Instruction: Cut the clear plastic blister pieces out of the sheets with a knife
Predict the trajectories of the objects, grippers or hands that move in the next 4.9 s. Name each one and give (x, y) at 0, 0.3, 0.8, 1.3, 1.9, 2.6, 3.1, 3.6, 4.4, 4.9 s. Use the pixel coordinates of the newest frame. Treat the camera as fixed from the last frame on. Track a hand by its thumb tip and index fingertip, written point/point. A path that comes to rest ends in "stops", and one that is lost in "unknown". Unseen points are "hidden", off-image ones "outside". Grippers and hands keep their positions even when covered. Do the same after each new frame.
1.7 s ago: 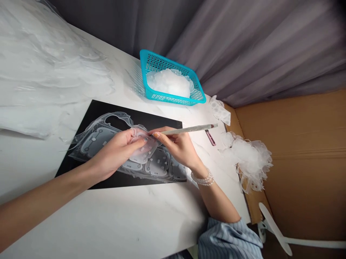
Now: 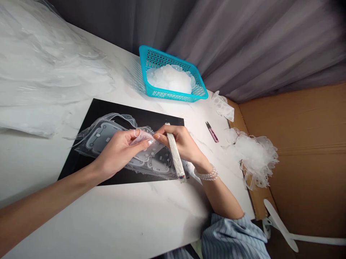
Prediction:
white-handled craft knife: (175, 153) (172, 155) (178, 148) (164, 149) (187, 148) (166, 148) (186, 146) (185, 149) (174, 162) (180, 132)
clear plastic blister sheet: (132, 150) (132, 149) (135, 149) (132, 149) (135, 149) (135, 145) (137, 150) (138, 151) (135, 147) (145, 149)
clear plastic blister piece: (146, 142) (147, 142) (144, 138) (142, 139) (141, 144) (142, 159) (139, 135) (142, 145) (136, 158) (143, 153)
left hand: (155, 140)/(152, 143) (154, 139)/(153, 143) (152, 137)/(156, 137) (151, 136)/(150, 137) (151, 139)/(155, 147) (153, 156)/(151, 166) (150, 132)/(149, 132) (156, 140)/(154, 140) (156, 159)/(155, 148) (158, 149)/(156, 147)
right hand: (153, 134)/(156, 143) (152, 134)/(154, 141) (157, 126)/(159, 133) (159, 125)/(162, 132) (154, 132)/(159, 144) (157, 129)/(160, 136) (154, 132)/(156, 137) (154, 135)/(155, 139) (154, 145)/(156, 148) (173, 122)/(174, 114)

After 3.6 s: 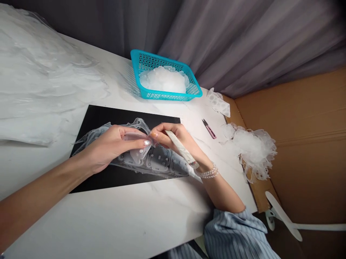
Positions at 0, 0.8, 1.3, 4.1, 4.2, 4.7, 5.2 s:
white-handled craft knife: (180, 147) (170, 161) (175, 131) (195, 155) (198, 134) (167, 49) (179, 130)
clear plastic blister piece: (138, 147) (133, 160) (139, 154) (162, 117) (168, 113) (148, 67) hidden
left hand: (151, 141)/(151, 141) (153, 159)/(151, 149) (153, 149)/(152, 148) unknown
right hand: (148, 136)/(151, 140) (150, 145)/(152, 149) (167, 123)/(168, 115) (185, 117)/(188, 117) (184, 107)/(188, 110) (162, 46)/(164, 54) (152, 124)/(149, 122)

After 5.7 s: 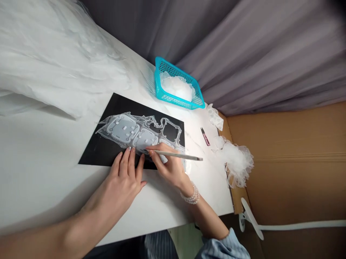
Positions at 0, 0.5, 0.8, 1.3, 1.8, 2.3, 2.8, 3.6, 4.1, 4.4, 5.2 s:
white-handled craft knife: (175, 155) (166, 167) (161, 188) (153, 185) (171, 171) (162, 183) (154, 192) (197, 114) (199, 115) (189, 179) (189, 126)
clear plastic blister sheet: (145, 137) (145, 137) (145, 137) (145, 137) (145, 137) (145, 137) (145, 137) (156, 140) (157, 141) (157, 136) (157, 141)
clear plastic blister piece: (145, 140) (145, 140) (145, 140) (145, 140) (145, 140) (145, 140) (145, 140) (168, 127) (167, 130) (154, 141) (154, 141)
left hand: (143, 178)/(142, 154) (141, 181)/(141, 157) (140, 184)/(142, 159) (141, 183)/(141, 159) (141, 185)/(144, 157) (143, 178)/(140, 156) (142, 179)/(142, 155) (143, 176)/(143, 153) (147, 171)/(146, 155) (145, 132)/(157, 146) (156, 132)/(160, 132)
right hand: (152, 151)/(145, 150) (147, 156)/(140, 154) (147, 163)/(141, 158) (145, 163)/(136, 154) (152, 154)/(141, 148) (146, 163)/(137, 153) (146, 165)/(136, 154) (182, 113)/(178, 115) (182, 115)/(176, 118) (157, 163)/(144, 153) (175, 123)/(165, 126)

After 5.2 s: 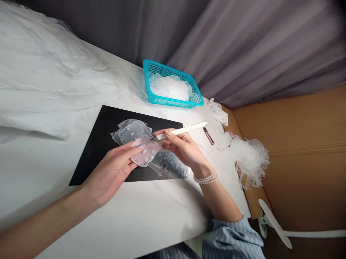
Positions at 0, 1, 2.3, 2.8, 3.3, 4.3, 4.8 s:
white-handled craft knife: (180, 131) (198, 138) (171, 168) (171, 168) (169, 160) (173, 167) (189, 162)
clear plastic blister sheet: (151, 150) (159, 154) (154, 152) (153, 152) (156, 151) (155, 147) (164, 156)
clear plastic blister piece: (145, 152) (147, 154) (145, 149) (148, 151) (150, 160) (152, 170) (145, 154)
left hand: (144, 143)/(150, 141) (155, 143)/(158, 140) (159, 146)/(157, 143) (160, 147)/(161, 146) (163, 162)/(162, 174) (163, 175)/(163, 183) (151, 146)/(153, 144)
right hand: (164, 131)/(155, 135) (166, 139)/(156, 140) (158, 145)/(155, 152) (158, 144)/(157, 150) (159, 138)/(159, 145) (155, 144)/(159, 149) (161, 145)/(158, 151)

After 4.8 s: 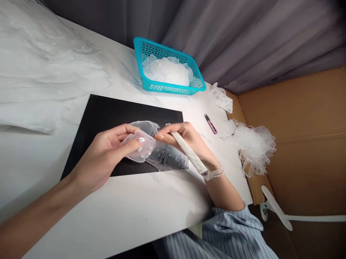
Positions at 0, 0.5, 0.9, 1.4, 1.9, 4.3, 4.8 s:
white-handled craft knife: (188, 153) (172, 152) (171, 148) (194, 161) (208, 162) (186, 189) (200, 172)
clear plastic blister sheet: (161, 147) (153, 143) (152, 138) (160, 140) stops
clear plastic blister piece: (139, 146) (139, 147) (139, 148) (142, 142) (152, 135) (135, 161) (137, 149)
right hand: (155, 136)/(154, 142) (152, 131)/(160, 139) (161, 120)/(165, 129) (161, 128)/(158, 123) (168, 129)/(169, 129) (159, 163)/(158, 166) (156, 144)/(165, 145)

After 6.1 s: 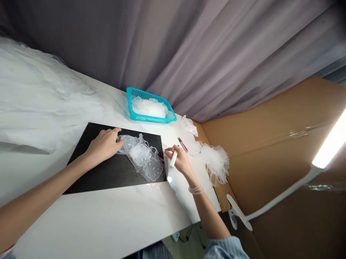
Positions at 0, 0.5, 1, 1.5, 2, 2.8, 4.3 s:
white-handled craft knife: (174, 160) (181, 150) (172, 156) (167, 159) (166, 176) (133, 147) (120, 185)
clear plastic blister sheet: (141, 156) (141, 143) (132, 148) (135, 135) (126, 147) (120, 147) (120, 147)
left hand: (125, 139)/(123, 131) (127, 118)/(123, 119) (100, 150)/(107, 142) (107, 116)/(115, 115) (79, 151)/(98, 142) (114, 184)/(113, 162) (113, 193)/(107, 168)
right hand: (165, 150)/(174, 153) (171, 148)/(177, 149) (168, 154)/(176, 152) (167, 156)/(168, 155) (166, 164)/(163, 170) (114, 150)/(107, 151) (111, 168)/(102, 165)

